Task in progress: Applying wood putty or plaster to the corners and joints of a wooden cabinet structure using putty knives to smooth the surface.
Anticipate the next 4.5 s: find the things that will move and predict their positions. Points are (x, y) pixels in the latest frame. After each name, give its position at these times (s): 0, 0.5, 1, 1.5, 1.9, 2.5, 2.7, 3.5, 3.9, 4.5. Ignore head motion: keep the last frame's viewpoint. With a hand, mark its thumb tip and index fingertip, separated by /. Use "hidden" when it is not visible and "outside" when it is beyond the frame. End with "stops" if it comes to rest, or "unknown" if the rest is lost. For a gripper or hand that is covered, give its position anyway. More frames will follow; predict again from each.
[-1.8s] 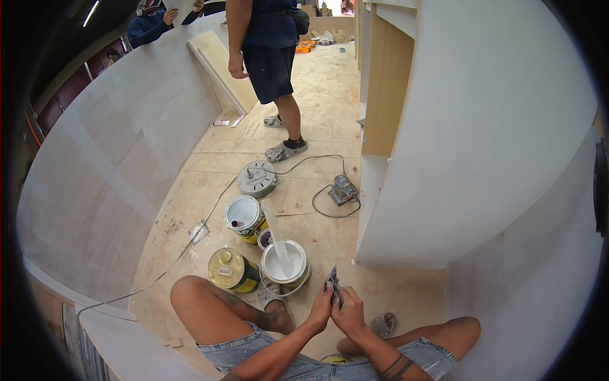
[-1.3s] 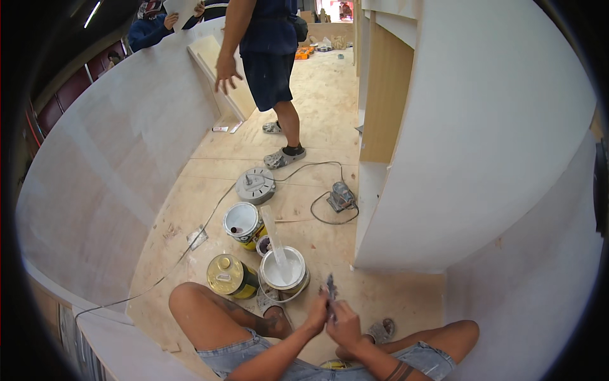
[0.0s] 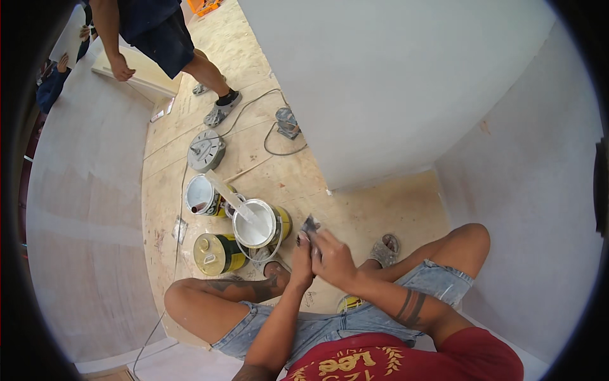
wide metal putty scraper: (306, 231) (306, 248) (290, 246) (304, 265) (306, 269) (297, 241) (291, 240) (277, 247) (224, 253) (224, 254)
small metal putty scraper: (312, 228) (350, 200) (327, 252) (310, 245) (308, 249) (330, 217) (324, 237) (325, 228) (322, 230) (262, 215)
left hand: (304, 233)/(318, 233) (288, 229)/(301, 228) (281, 226)/(290, 234) (311, 247)/(317, 256) (309, 245)/(315, 252) (271, 234)/(273, 229) (268, 234)/(268, 230) (259, 242)/(257, 239) (193, 263)/(203, 249) (198, 265)/(208, 254)
right hand: (317, 243)/(313, 230) (355, 186)/(354, 193) (319, 232)/(319, 237) (313, 231)/(316, 229) (313, 231)/(314, 230) (345, 213)/(343, 207) (328, 228)/(325, 220) (321, 219)/(323, 219) (314, 220)/(320, 216) (233, 202)/(246, 193)

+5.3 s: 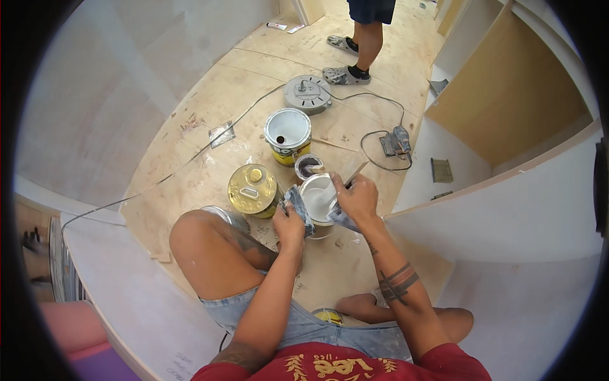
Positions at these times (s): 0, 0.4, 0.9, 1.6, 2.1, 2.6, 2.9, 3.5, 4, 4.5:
wide metal putty scraper: (298, 209) (319, 204) (313, 196) (307, 191) (316, 192) (351, 198) (355, 195) (366, 230) (372, 270) (433, 304)
small metal putty scraper: (344, 217) (378, 210) (360, 220) (353, 219) (356, 218) (353, 210) (373, 202) (381, 278) (423, 281) (477, 302)
flat wooden stirring stick: (346, 181) (383, 151) (360, 176) (339, 189) (366, 181) stops
left hand: (288, 199)/(291, 196) (303, 195)/(305, 195) (301, 194)/(306, 191) (297, 191)/(302, 189) (313, 202)/(319, 184) (334, 216)/(356, 198) (333, 217)/(357, 196) (349, 235)/(361, 234) (374, 255)/(385, 252) (448, 281)/(447, 277)
right hand: (334, 175)/(349, 181) (365, 145)/(375, 151) (350, 170)/(358, 172) (332, 188)/(351, 190) (358, 211)/(359, 201) (363, 192)/(354, 190) (386, 190)/(376, 185) (394, 288)/(399, 274) (403, 302)/(410, 289) (462, 307)/(479, 300)

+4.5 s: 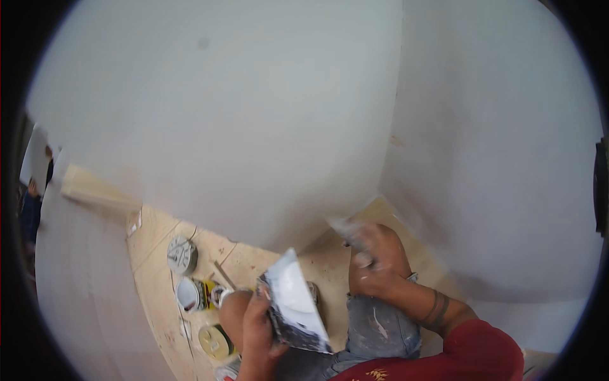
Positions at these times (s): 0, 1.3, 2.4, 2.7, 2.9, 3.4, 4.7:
wide metal putty scraper: (294, 303) (319, 92) (250, 157) (257, 144) (249, 150) (251, 161) (249, 182)
small metal putty scraper: (349, 234) (356, 137) (323, 126) (330, 138) (326, 136) (327, 121) outside
left hand: (265, 288)/(283, 273) (309, 106)/(325, 81) (223, 145)/(247, 153) (226, 129)/(253, 141) (222, 133)/(248, 148) (215, 148)/(246, 157) (222, 171)/(255, 177)
right hand: (348, 255)/(341, 237) (376, 128)/(369, 137) (331, 120)/(329, 126) (338, 131)/(334, 137) (333, 126)/(329, 131) (333, 111)/(329, 115) outside

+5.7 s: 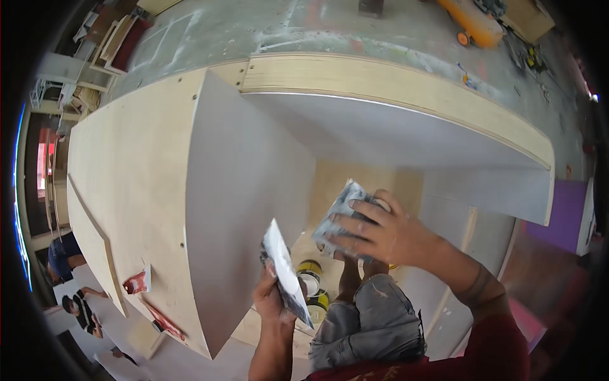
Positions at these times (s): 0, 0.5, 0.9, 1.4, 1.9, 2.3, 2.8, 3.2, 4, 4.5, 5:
wide metal putty scraper: (285, 271) (283, 248) (310, 229) (300, 266) (294, 273) (293, 274) (302, 285) (291, 287) (284, 274) (313, 246) (298, 274)
small metal putty scraper: (344, 219) (349, 197) (337, 215) (309, 172) (302, 167) (298, 166) (281, 153) (254, 131) (319, 233) (338, 228) (307, 189)
left hand: (270, 266)/(281, 248) (263, 257)/(270, 240) (311, 245)/(320, 227) (287, 277)/(290, 273) (284, 286)/(284, 283) (283, 289)/(282, 283) (281, 293)/(289, 277) (268, 297)/(285, 274) (264, 271)/(278, 255) (314, 260)/(321, 241) (290, 289)/(292, 281)
right hand: (356, 256)/(327, 252) (358, 214)/(345, 200) (345, 207)/(338, 202) (309, 165)/(306, 166) (302, 162)/(300, 164) (298, 160)/(296, 162) (277, 146)/(277, 143) (242, 125)/(251, 117) (337, 256)/(316, 244) (344, 230)/(340, 221) (307, 185)/(304, 185)

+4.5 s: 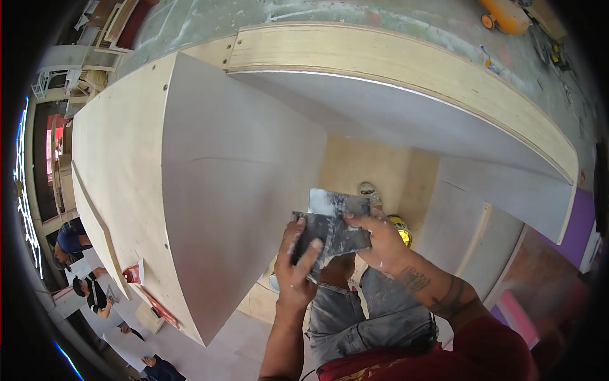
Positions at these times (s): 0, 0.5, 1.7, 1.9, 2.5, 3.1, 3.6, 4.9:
wide metal putty scraper: (312, 238) (299, 261) (296, 280) (296, 279) (294, 294) (291, 283) (290, 277) (292, 284)
small metal putty scraper: (342, 219) (315, 168) (289, 168) (270, 160) (220, 300) (349, 243) (315, 202) (290, 193)
left hand: (314, 253)/(321, 236) (290, 276)/(293, 268) (283, 294)/(290, 282) (282, 292)/(289, 283) (273, 284)/(285, 277) (296, 294)/(289, 283) (293, 289)/(289, 270) (286, 294)/(286, 280)
right hand: (348, 221)/(344, 211) (315, 164)/(311, 163) (284, 164)/(284, 158) (263, 162)/(266, 150) (233, 302)/(210, 286) (355, 246)/(349, 235) (320, 200)/(315, 195) (287, 191)/(286, 187)

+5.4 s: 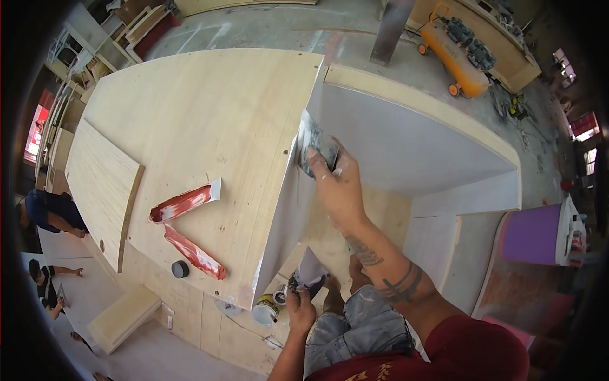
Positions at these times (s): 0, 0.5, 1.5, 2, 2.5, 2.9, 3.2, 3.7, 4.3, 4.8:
wide metal putty scraper: (309, 272) (310, 262) (289, 284) (294, 293) (294, 290) (303, 287) (308, 280) (302, 259) (345, 275) (305, 299)
small metal putty scraper: (315, 146) (324, 299) (321, 228) (303, 223) (304, 219) (307, 201) (310, 175) (292, 304) (349, 262) (325, 237)
left hand: (302, 284)/(304, 275) (299, 273)/(310, 265) (286, 296)/(286, 278) (290, 302)/(287, 289) (292, 299)/(286, 289) (299, 296)/(296, 285) (302, 291)/(301, 280) (283, 283)/(296, 273) (338, 285)/(348, 271) (309, 312)/(303, 297)
right hand: (313, 151)/(312, 140) (346, 300)/(326, 299) (324, 226)/(321, 223) (305, 218)/(302, 218) (304, 215)/(301, 215) (306, 197)/(303, 197) (306, 176)/(304, 171) (321, 299)/(300, 295) (361, 280)/(352, 261) (328, 236)/(324, 235)

